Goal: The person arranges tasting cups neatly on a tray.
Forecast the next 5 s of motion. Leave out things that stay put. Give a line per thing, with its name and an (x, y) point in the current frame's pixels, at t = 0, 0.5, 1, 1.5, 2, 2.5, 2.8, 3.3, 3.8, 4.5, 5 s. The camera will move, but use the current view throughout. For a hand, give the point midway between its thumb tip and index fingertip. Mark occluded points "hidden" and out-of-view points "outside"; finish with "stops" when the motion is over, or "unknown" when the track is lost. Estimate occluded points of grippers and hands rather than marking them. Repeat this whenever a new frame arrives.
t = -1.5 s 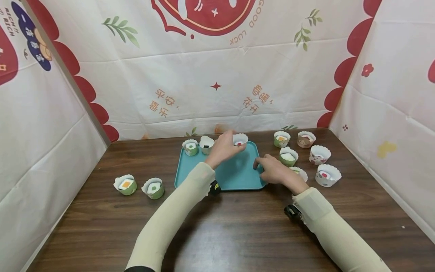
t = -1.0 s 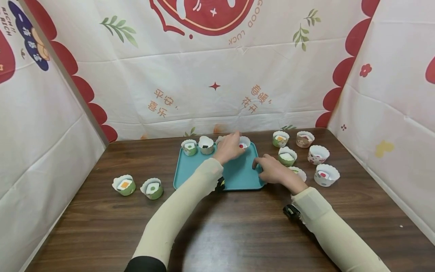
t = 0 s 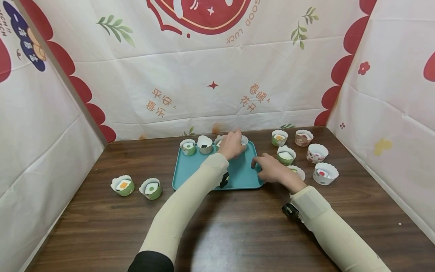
left hand: (249, 141) (251, 139) (242, 139) (224, 143) (202, 148) (185, 147) (170, 149) (144, 155) (135, 171) (136, 182) (133, 175)

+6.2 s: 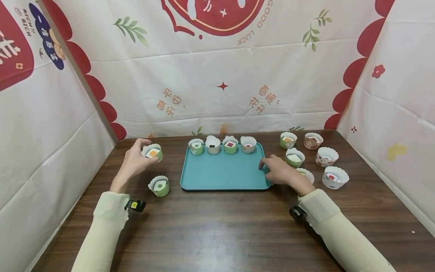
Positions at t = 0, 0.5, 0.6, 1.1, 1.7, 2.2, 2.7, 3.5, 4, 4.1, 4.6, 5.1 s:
green paper cup with orange-centered sushi: (152, 153) (162, 151) (164, 150) (178, 147) (195, 152) (196, 159) stops
left hand: (160, 150) (170, 148) (173, 147) (187, 145) (203, 150) (204, 156) (204, 156) (204, 156) (203, 156) (203, 156) (202, 155) (194, 149)

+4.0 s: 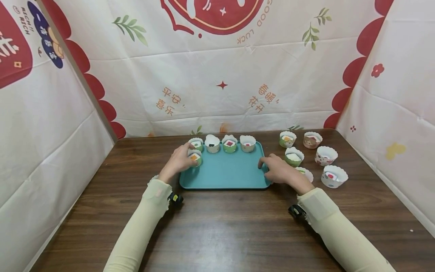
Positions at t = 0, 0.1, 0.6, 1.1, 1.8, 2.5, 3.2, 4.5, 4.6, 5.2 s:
green paper cup with green-centered sushi: (159, 185) (159, 185) (159, 185) (159, 185) (159, 185) (159, 185) (160, 185) (161, 171) (161, 169) (162, 160)
left hand: (203, 155) (203, 155) (201, 154) (194, 148) (179, 158) (173, 174) (172, 184) (173, 169) (173, 166) (172, 157)

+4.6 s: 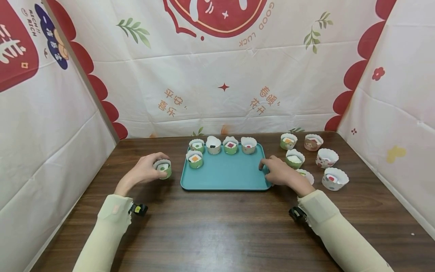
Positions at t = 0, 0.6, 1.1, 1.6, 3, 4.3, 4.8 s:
green paper cup with green-centered sushi: (162, 169) (164, 160) (165, 157) (168, 155) (197, 147) (214, 155) (215, 157)
left hand: (174, 167) (173, 158) (174, 155) (178, 153) (206, 144) (222, 152) (223, 156)

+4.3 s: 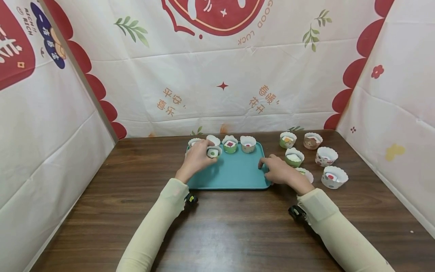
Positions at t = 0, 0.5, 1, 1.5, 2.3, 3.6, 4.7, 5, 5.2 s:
left hand: (222, 152) (222, 155) (222, 153) (222, 153) (211, 143) (192, 164) stops
right hand: (270, 170) (270, 170) (269, 171) (269, 171) (270, 171) (269, 170) (272, 160) (285, 157) (298, 158)

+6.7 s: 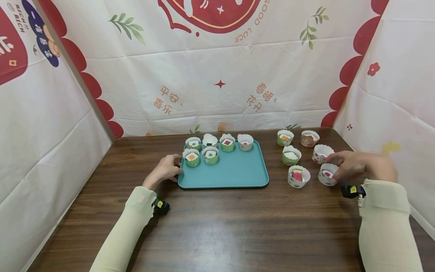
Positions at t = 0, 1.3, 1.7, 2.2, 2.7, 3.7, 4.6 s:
white patterned paper cup with red-centered sushi: (329, 175) (314, 154) (296, 148) (276, 149) (265, 148) (237, 145) (229, 153)
right hand: (336, 174) (317, 153) (300, 148) (280, 147) (269, 148) (242, 144) (236, 151)

